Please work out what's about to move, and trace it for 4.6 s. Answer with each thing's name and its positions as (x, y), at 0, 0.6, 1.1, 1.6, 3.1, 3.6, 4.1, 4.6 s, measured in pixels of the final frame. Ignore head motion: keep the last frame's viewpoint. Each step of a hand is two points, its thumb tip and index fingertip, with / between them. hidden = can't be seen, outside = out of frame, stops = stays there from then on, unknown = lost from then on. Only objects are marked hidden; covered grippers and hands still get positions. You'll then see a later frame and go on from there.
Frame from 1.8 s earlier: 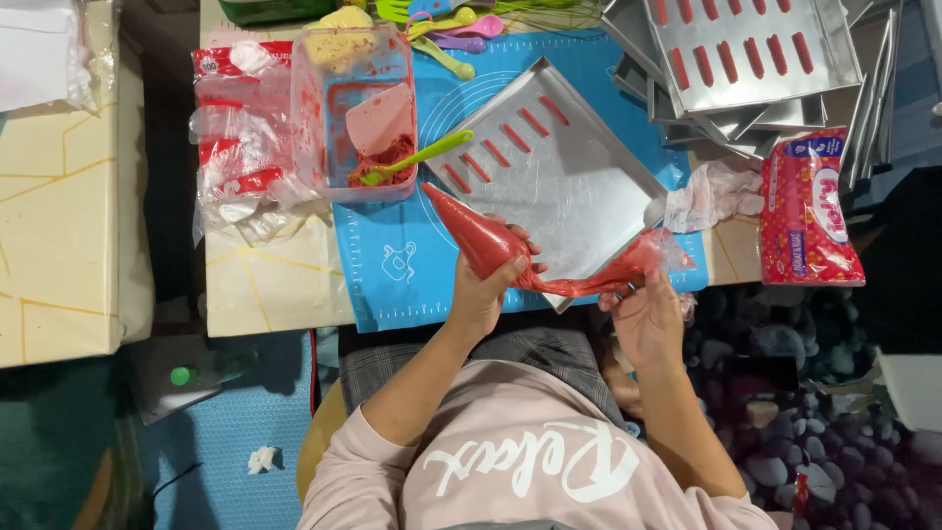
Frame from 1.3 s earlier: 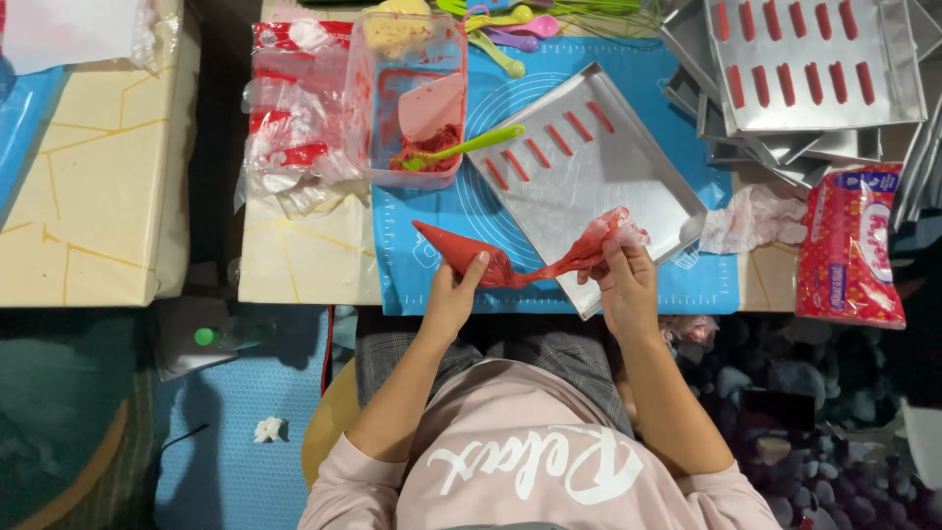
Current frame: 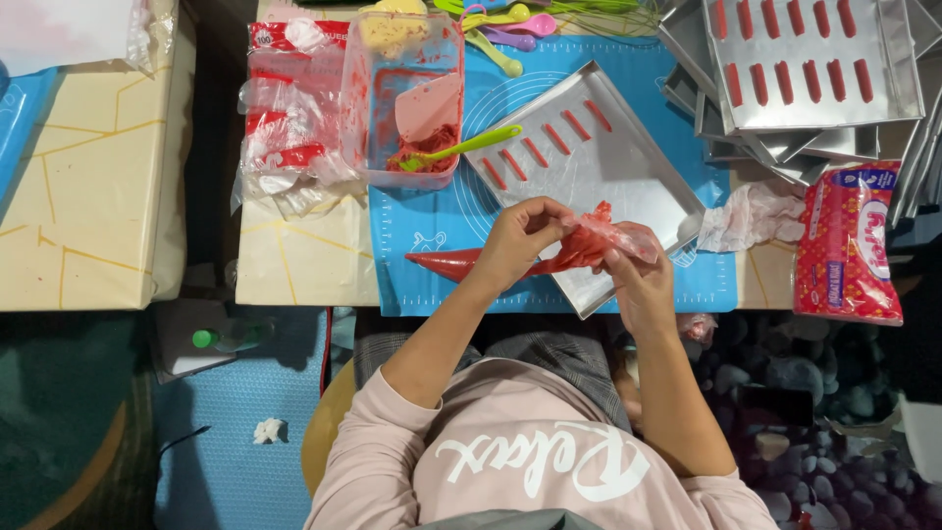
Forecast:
left hand: (579, 227)/(579, 217) (607, 271)/(574, 257) (581, 269)/(576, 262) (569, 260)/(572, 259) (560, 259)/(557, 256) (550, 274)/(550, 268) (542, 282)/(536, 277) (521, 280)/(517, 278)
right hand: (606, 249)/(612, 238) (591, 242)/(600, 245) (587, 243)/(586, 229) (562, 267)/(568, 243) (573, 257)/(587, 258) (568, 280)/(584, 279) (571, 289)/(586, 290) (572, 290)/(585, 293)

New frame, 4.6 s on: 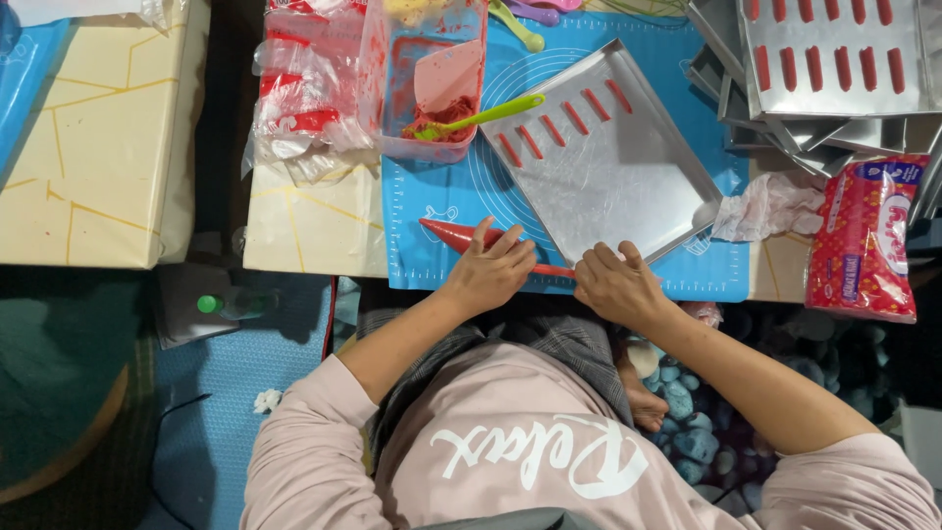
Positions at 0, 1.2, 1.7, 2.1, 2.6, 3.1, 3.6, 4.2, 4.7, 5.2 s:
piping bag of red dough: (474, 238) (476, 238) (494, 239) (498, 244) (487, 240) (499, 249) (507, 254) (512, 261) (452, 235) (401, 262)
left hand: (529, 264)/(524, 261) (526, 270)/(522, 265) (521, 281)/(523, 251) (576, 248)/(577, 240) (548, 271)/(559, 249) (573, 269)/(574, 266) (573, 273)/(573, 263) (592, 302)/(592, 283) (423, 244)/(440, 243) (365, 265)/(389, 278)
right hand: (579, 276)/(592, 280) (582, 292)/(594, 299) (595, 258)/(603, 262) (610, 277)/(617, 276) (578, 252)/(585, 248) (586, 252)/(591, 253) (585, 258)/(587, 251) (525, 221)/(476, 272) (464, 258)/(485, 183) (777, 214)/(776, 200)

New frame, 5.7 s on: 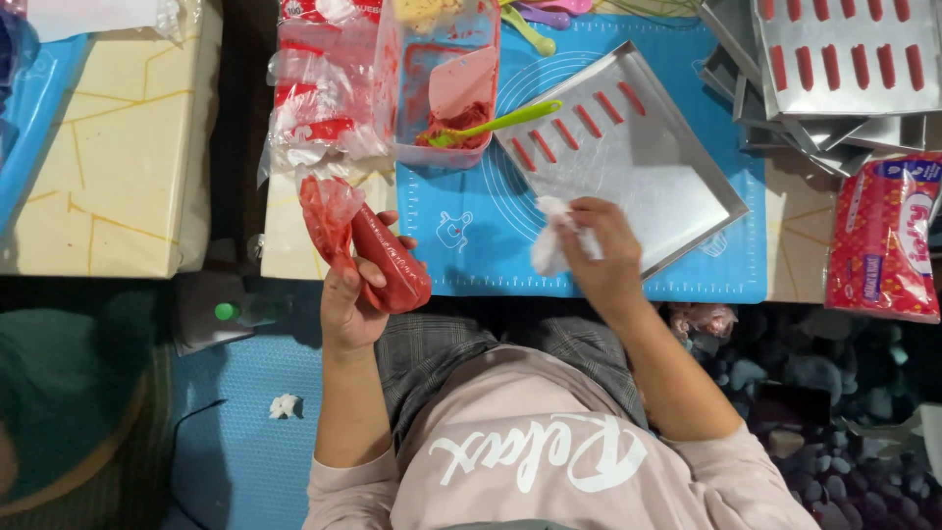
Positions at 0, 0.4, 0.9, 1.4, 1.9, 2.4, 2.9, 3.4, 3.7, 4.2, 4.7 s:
piping bag of red dough: (386, 265) (382, 269) (383, 266) (429, 240) (424, 218) (435, 233) (424, 205) (419, 227) (420, 202) (411, 197) (418, 201)
crumpled white tissue: (555, 236) (458, 233) (534, 239) (685, 233) (733, 252) stops
left hand: (350, 274)/(381, 285) (348, 277)/(381, 288) (359, 270)/(390, 279) (435, 237)/(454, 245) (450, 221)/(453, 234) (471, 236)/(438, 213) (458, 210)/(419, 174) (427, 219)/(431, 212) (454, 178)/(444, 174) (443, 180)/(436, 176) (446, 180)/(443, 177)
right hand: (558, 220)/(568, 218) (460, 242)/(447, 237) (543, 218)/(547, 204) (708, 215)/(703, 204) (482, 232)/(488, 208) (457, 215)/(453, 210) (481, 189)/(477, 178) (440, 165)/(436, 158) (424, 160)/(416, 162) (408, 146)/(426, 164) (428, 140)/(432, 156)

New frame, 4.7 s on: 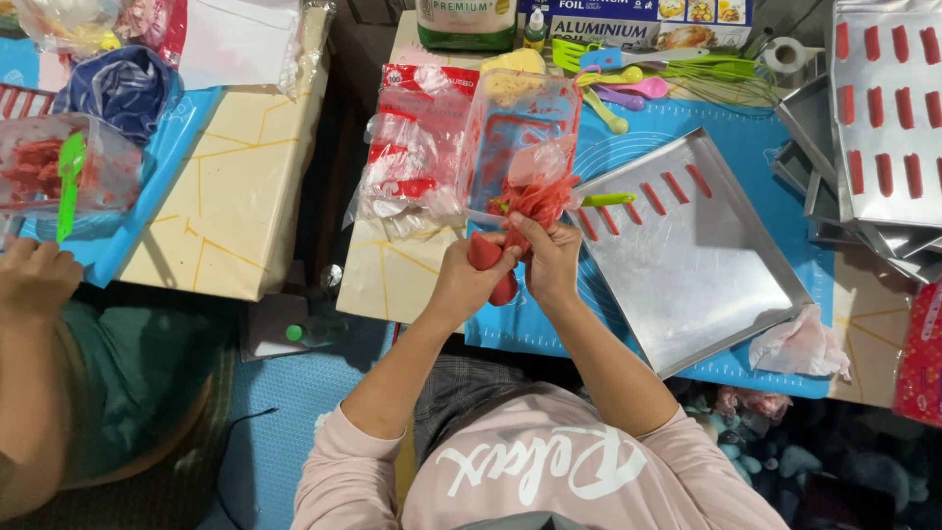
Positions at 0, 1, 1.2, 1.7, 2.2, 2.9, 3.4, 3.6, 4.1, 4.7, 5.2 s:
piping bag of red dough: (495, 265) (494, 279) (499, 277) (498, 276) (498, 273) (512, 278) (641, 331) (671, 344) (658, 310) (658, 314) (645, 324)
left hand: (522, 249)/(519, 244) (534, 262)/(522, 260) (530, 258)/(523, 260) (529, 257)/(521, 266) (528, 254)/(520, 261) (541, 264)/(534, 257) (662, 290)/(653, 299) (691, 308)/(679, 315) (665, 263)/(662, 277) (654, 272)/(655, 287) (643, 268)/(646, 288)
right hand: (511, 213)/(513, 227) (522, 236)/(516, 250) (525, 226)/(516, 234) (526, 217)/(516, 220) (526, 206)/(518, 218) (554, 207)/(541, 226) (680, 316)/(672, 351) (768, 343)/(709, 362) (754, 317)/(691, 340) (751, 320)/(691, 352) (749, 373)/(675, 370)

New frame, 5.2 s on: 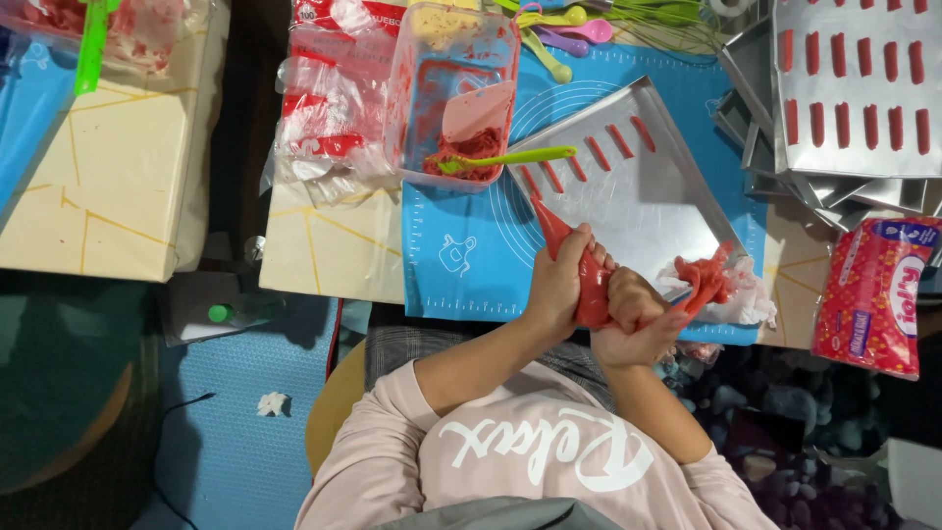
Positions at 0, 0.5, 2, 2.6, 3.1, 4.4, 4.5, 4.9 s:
piping bag of red dough: (592, 284) (534, 243) (512, 233) (573, 274) (614, 278) stops
left hand: (589, 226)/(592, 247) (537, 196)/(538, 202) (508, 202)/(510, 202) (585, 229)/(579, 245) (605, 230)/(602, 248) stops
right hand: (691, 328)/(620, 329) (589, 206)/(561, 225) (562, 178)/(551, 166) (684, 275)/(623, 283) (722, 281)/(663, 304) (724, 261)/(669, 293) stops

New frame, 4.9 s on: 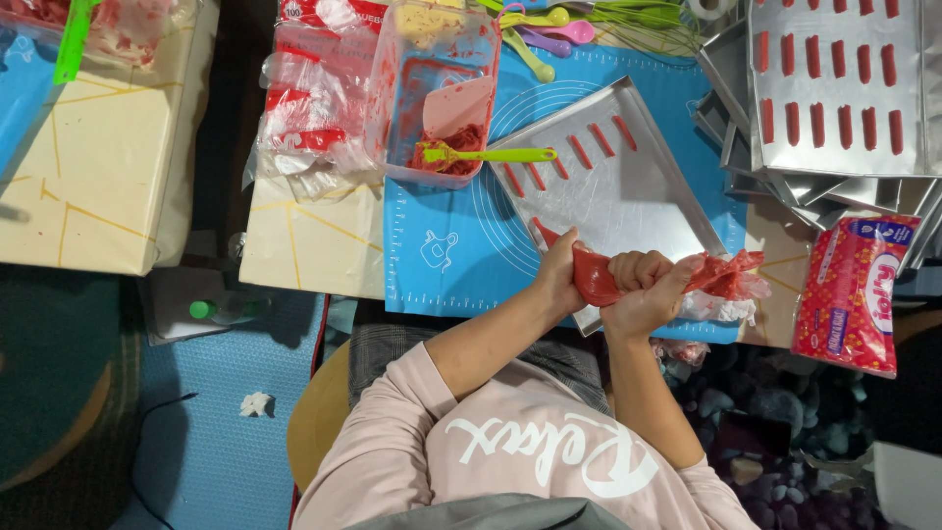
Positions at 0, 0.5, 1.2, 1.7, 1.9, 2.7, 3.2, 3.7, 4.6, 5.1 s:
piping bag of red dough: (595, 277) (598, 283) (602, 293) (605, 299) (606, 300) (606, 300) (631, 291) (619, 271) (617, 271) (620, 278)
left hand: (579, 233)/(581, 252) (578, 236)/(581, 259) (578, 244)/(579, 272) (581, 247)/(581, 278) (585, 249)/(581, 278) (587, 252)/(589, 278) (601, 235)/(615, 255) (583, 219)/(595, 240) (582, 219)/(592, 242) (587, 225)/(593, 249)
right hand: (701, 262)/(647, 295) (705, 271)/(651, 301) (709, 284)/(654, 313) (714, 294)/(658, 321) (714, 294)/(658, 321) (716, 295)/(661, 321) (749, 296)/(688, 319) (730, 267)/(673, 292) (724, 263)/(671, 291) (728, 272)/(673, 300)

